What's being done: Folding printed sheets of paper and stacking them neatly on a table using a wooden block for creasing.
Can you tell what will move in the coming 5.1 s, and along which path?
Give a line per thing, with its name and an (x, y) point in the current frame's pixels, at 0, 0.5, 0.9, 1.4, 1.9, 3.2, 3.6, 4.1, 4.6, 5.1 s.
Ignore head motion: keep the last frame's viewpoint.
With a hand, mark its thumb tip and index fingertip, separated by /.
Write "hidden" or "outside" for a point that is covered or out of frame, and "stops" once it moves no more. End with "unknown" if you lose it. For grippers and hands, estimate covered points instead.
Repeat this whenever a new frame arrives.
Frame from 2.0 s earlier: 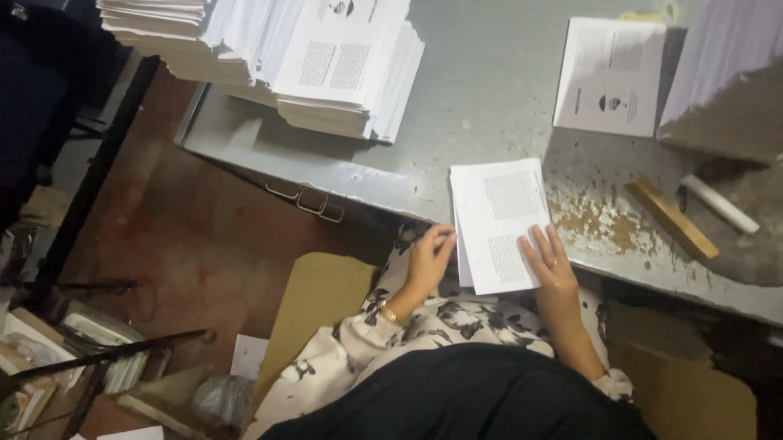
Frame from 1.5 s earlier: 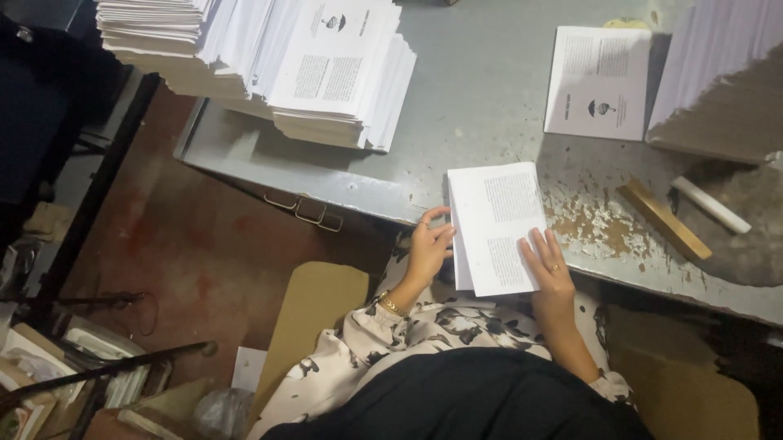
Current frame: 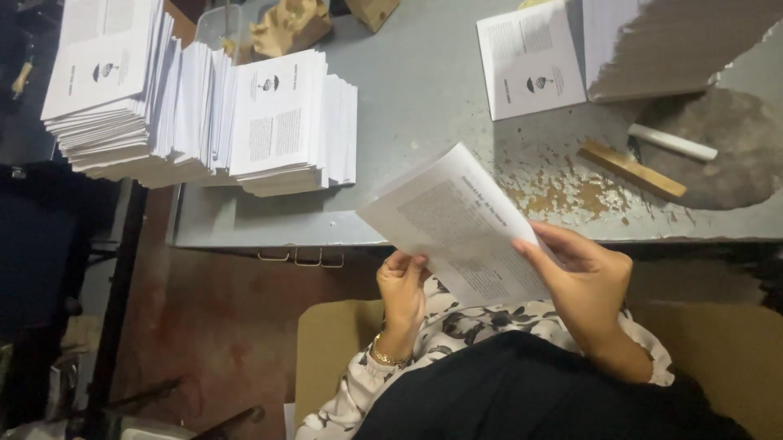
folded printed paper sheet: (459, 226) (446, 246) (444, 254) (443, 256) (441, 258) (465, 195) (468, 189) (464, 190) (453, 182) (448, 185)
left hand: (422, 256)/(417, 252) (420, 267)/(415, 266) (425, 265)/(422, 272) (423, 265)/(418, 271) (423, 262)/(418, 255) (430, 205)/(417, 199) (430, 193)/(420, 188) (428, 191)/(420, 187) (415, 187)/(406, 185) (412, 189)/(403, 189)
right hand: (513, 244)/(531, 219) (526, 267)/(529, 251) (526, 277)/(533, 269) (530, 280)/(532, 274) (528, 280)/(533, 274) (515, 194)/(518, 187) (514, 186)/(516, 183) (509, 191)/(510, 186) (496, 179)/(501, 175) (492, 184)/(497, 180)

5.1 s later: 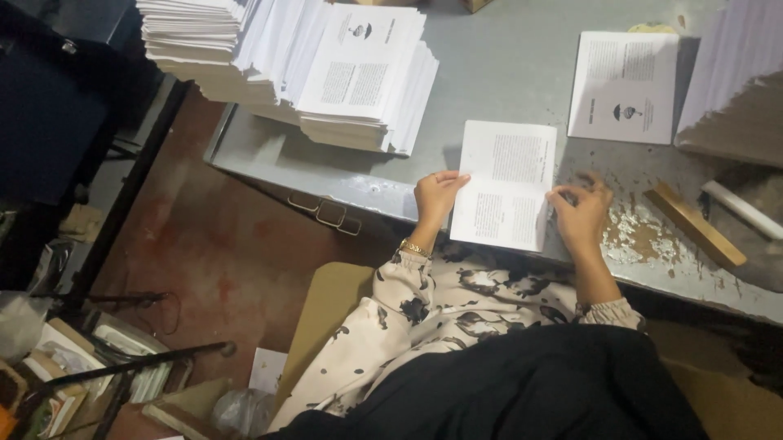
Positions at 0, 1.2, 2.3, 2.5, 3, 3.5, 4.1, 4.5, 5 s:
left hand: (467, 177)/(456, 175) (472, 180)/(463, 165) (517, 208)/(534, 193) (512, 207)/(535, 192) (515, 209)/(535, 196) (455, 195)/(442, 182) (466, 199)/(454, 173) (469, 201)/(462, 175) (476, 193)/(473, 175)

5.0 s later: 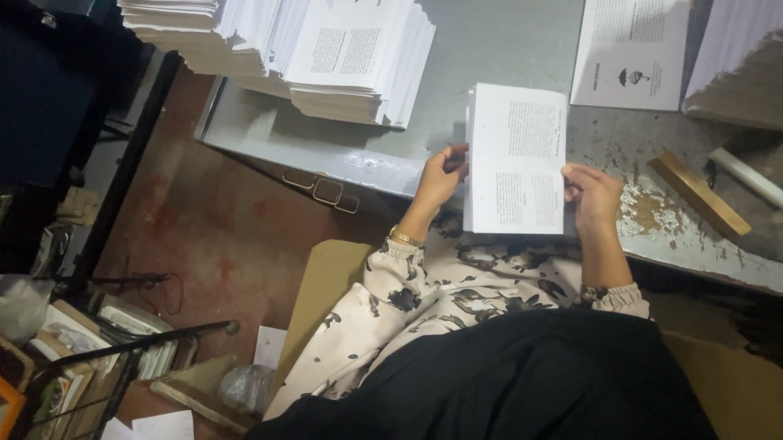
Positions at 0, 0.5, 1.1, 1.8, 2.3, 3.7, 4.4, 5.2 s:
folded printed paper sheet: (516, 159) (532, 156) (512, 161) (509, 163) (510, 161) (509, 145) stops
left hand: (473, 163)/(471, 144) (485, 166)/(447, 126) (468, 153)/(469, 159) (472, 165)/(458, 156) (472, 164)/(458, 155) (471, 146)/(459, 137) (471, 146)/(462, 125) (520, 163)/(499, 138)
right hand: (564, 169)/(567, 165) (571, 167)/(574, 162) (560, 169)/(563, 166) (555, 170)/(559, 166) (555, 171)/(560, 165) (554, 156)/(557, 155) stops

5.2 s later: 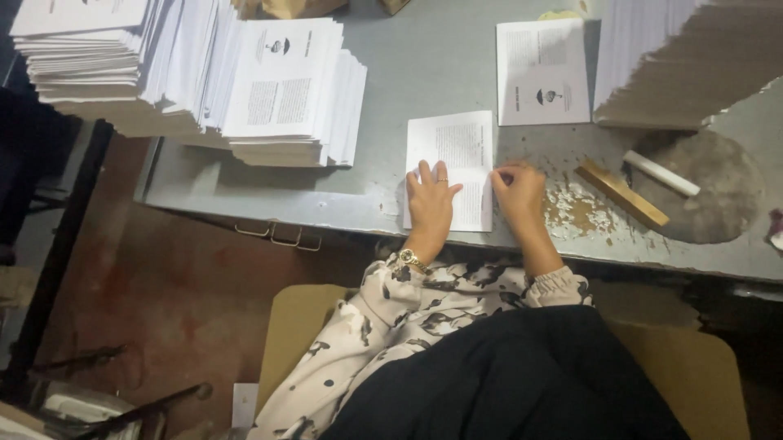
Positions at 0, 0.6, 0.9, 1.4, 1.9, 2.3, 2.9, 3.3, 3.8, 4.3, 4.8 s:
folded printed paper sheet: (450, 170) (447, 174) (445, 174) (446, 175) (447, 178) (443, 176) (446, 177) (452, 179) (456, 203) (457, 194) (514, 148)
wooden creasing block: (623, 193) (583, 190) (508, 171) (523, 232) (528, 159) (506, 189) (524, 166) (580, 218) (595, 217) (589, 212) (599, 214)
left hand: (462, 185)/(439, 164) (462, 187)/(438, 162) (453, 181)/(438, 164) (460, 185)/(441, 167) (455, 188)/(441, 170) (453, 187)/(439, 170) (449, 186)/(438, 169) (451, 191)/(439, 180) (427, 249)/(454, 228) (416, 221)/(420, 213) (454, 194)/(444, 175)
right hand: (494, 173)/(495, 173) (566, 185)/(561, 162) (488, 179)/(470, 177) (502, 241)/(485, 238) (499, 151)/(488, 149) (488, 176)/(473, 176) (500, 161)/(482, 161) (551, 219)/(535, 203) (567, 222)/(571, 195) (475, 253)/(475, 234) (578, 211)/(586, 196)

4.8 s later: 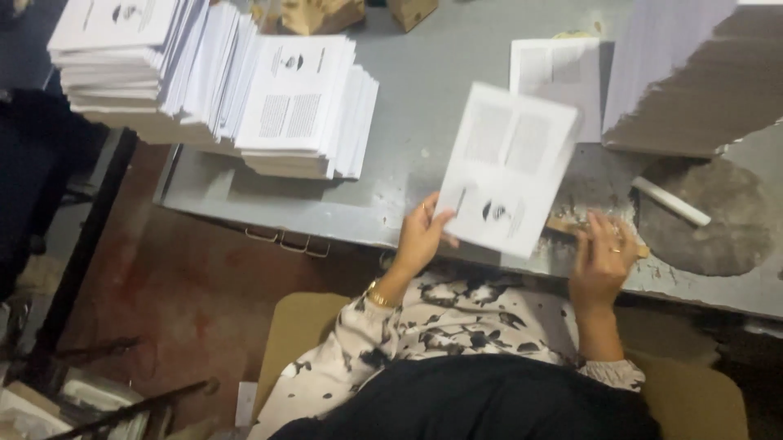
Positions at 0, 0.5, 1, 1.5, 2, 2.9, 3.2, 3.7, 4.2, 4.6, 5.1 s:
folded printed paper sheet: (509, 169) (554, 93) (554, 95) (543, 97) stops
wooden creasing block: (597, 236) (593, 239) (587, 237) (581, 236) (573, 234) (590, 238) stops
folded printed paper sheet: (291, 93) (291, 93) (291, 93) (291, 93) (281, 98) hidden hidden hidden hidden hidden (517, 257)
folded printed paper sheet: hidden hidden hidden hidden hidden (469, 229) (485, 235) (486, 240) (500, 236) (519, 249) (530, 283)
left hand: (452, 210)/(444, 191) (517, 118)/(500, 106) (517, 136)/(506, 120) (317, 131)/(295, 121) (313, 134)/(305, 129) (383, 245)/(395, 240) (402, 259)/(412, 246) (416, 274)/(416, 242) (421, 272)/(419, 239) (421, 273)/(422, 252) (423, 291)/(430, 289)
right hand: (577, 232)/(585, 218) (598, 239)/(603, 227) (604, 238)/(602, 225) (602, 236)/(596, 223) (581, 232)/(584, 226) (551, 269)/(523, 233) (512, 279)/(528, 244) (517, 280)/(545, 237) (527, 281)/(579, 245) (532, 278)/(564, 263) (520, 284)/(517, 274)

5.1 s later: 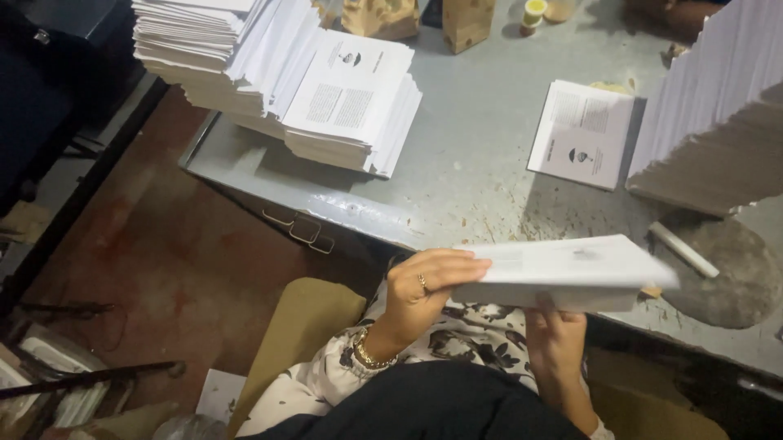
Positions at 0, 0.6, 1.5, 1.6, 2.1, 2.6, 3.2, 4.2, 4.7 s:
wooden creasing block: (648, 291) (648, 291) (648, 291) (648, 291) (648, 291) (648, 291) (648, 291) (620, 250) (627, 249)
folded printed paper sheet: (557, 263) (565, 277) (338, 84) stops
folded printed paper sheet: (551, 297) (523, 264) (488, 224) (491, 224) (491, 225) (490, 238) (499, 272) (586, 132) (576, 132)
left hand: (473, 275)/(484, 273) (473, 277)/(493, 288) (373, 114)/(348, 98) (374, 113)/(352, 100) (358, 111)/(351, 104) (450, 249)/(451, 249) (457, 225)/(466, 209) (548, 148)/(531, 135) (367, 105)/(339, 92)
right hand: (542, 296)/(538, 288) (559, 290)/(563, 287) (477, 269)/(480, 251) (479, 269)/(481, 250) (466, 300)/(473, 253) (510, 280)/(491, 274) (541, 289)/(542, 265) (598, 264)/(609, 259) (616, 277)/(621, 253)

